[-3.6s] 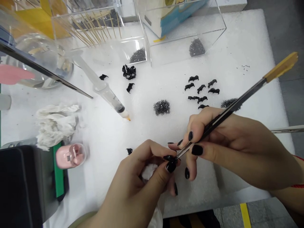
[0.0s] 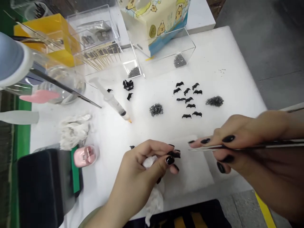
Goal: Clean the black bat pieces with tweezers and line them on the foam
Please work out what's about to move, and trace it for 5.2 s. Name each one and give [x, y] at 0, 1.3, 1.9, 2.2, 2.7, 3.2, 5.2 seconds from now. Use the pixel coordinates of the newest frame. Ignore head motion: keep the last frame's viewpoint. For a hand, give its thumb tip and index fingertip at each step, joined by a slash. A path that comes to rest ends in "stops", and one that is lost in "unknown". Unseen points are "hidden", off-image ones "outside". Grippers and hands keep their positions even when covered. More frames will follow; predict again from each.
metal tweezers with yellow end: [257, 146] [231, 164] [231, 154] [232, 149] [232, 144] [230, 142] hidden
crumpled white tissue: [154, 198] [156, 191] [156, 192] [156, 194] [155, 197] [156, 196] [150, 208]
left hand: [171, 152]/[171, 151] [171, 152]/[166, 154] [171, 152]/[166, 157] [170, 151]/[165, 155] [171, 151]/[166, 156] [172, 152]/[169, 157] [174, 158]/[170, 159]
right hand: [211, 153]/[223, 152] [191, 162]/[197, 165] [193, 161]/[205, 154] [194, 154]/[203, 152] [192, 152]/[200, 151] [193, 148]/[199, 152] unknown

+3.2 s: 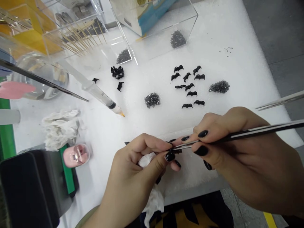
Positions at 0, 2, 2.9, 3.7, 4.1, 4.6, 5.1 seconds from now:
metal tweezers with yellow end: [247, 134] hidden [174, 96] [186, 96] [210, 103] [199, 100] [200, 95]
black bat piece: [175, 151] [173, 160] [175, 101] hidden hidden hidden hidden
black bat piece: [127, 143] hidden [137, 144] [165, 164] [177, 165] [181, 166] [179, 166]
crumpled white tissue: [154, 198] [147, 214] hidden [138, 207] hidden hidden hidden
left hand: [172, 147]/[168, 153] [173, 155]/[169, 155] [136, 138]/[132, 134] [165, 169]/[171, 153] [176, 172]/[183, 166] [174, 173]/[185, 168] [174, 168]/[183, 168]

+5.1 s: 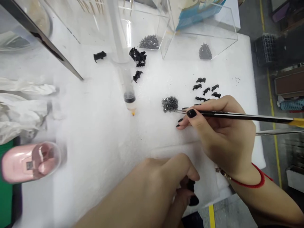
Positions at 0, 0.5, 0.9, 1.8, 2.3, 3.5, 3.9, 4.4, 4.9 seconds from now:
metal tweezers with yellow end: [240, 117] [245, 116] [244, 115] [241, 117] [240, 117] [270, 137] [257, 140] [255, 144] [253, 142]
black bat piece: [191, 186] [191, 185] [191, 184] [191, 184] [191, 184] [183, 157] [177, 159] stops
crumpled white tissue: hidden hidden hidden hidden hidden [155, 169] [148, 170] stops
left hand: [182, 187]/[196, 189] [185, 183]/[195, 184] [184, 186]/[195, 190] [181, 180]/[190, 190] [182, 182]/[193, 191] [174, 163]/[180, 164] [170, 161]/[173, 157] [171, 160]/[172, 156] [170, 162]/[173, 159]
right hand: [190, 112]/[197, 112] [190, 111]/[198, 111] [190, 111]/[200, 112] [188, 116]/[196, 116] [187, 116]/[196, 117] [236, 146]/[250, 143] [209, 156]/[229, 155] [206, 157]/[224, 159] [208, 157]/[221, 153]

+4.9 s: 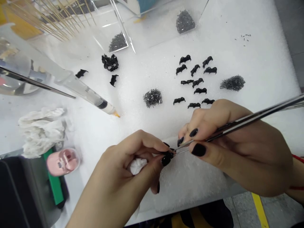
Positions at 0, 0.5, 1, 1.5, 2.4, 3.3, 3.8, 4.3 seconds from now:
metal tweezers with yellow end: [245, 122] [245, 116] [245, 113] [229, 117] hidden [254, 112] [234, 108] [238, 117]
black bat piece: [169, 153] [170, 155] [170, 155] [169, 152] hidden hidden [165, 145] [168, 150]
crumpled white tissue: [138, 166] [139, 167] [140, 167] [142, 163] hidden hidden [135, 190] [135, 205]
right hand: [193, 147]/[200, 142] [194, 143]/[196, 139] [192, 141]/[197, 140] [196, 139]/[193, 137] unknown

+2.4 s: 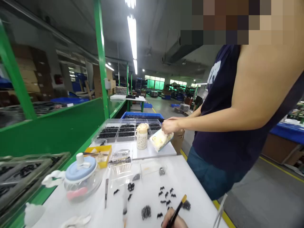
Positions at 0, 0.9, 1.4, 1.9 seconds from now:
metal tweezers with yellow end: [176, 212] [177, 216] [177, 218] [176, 220]

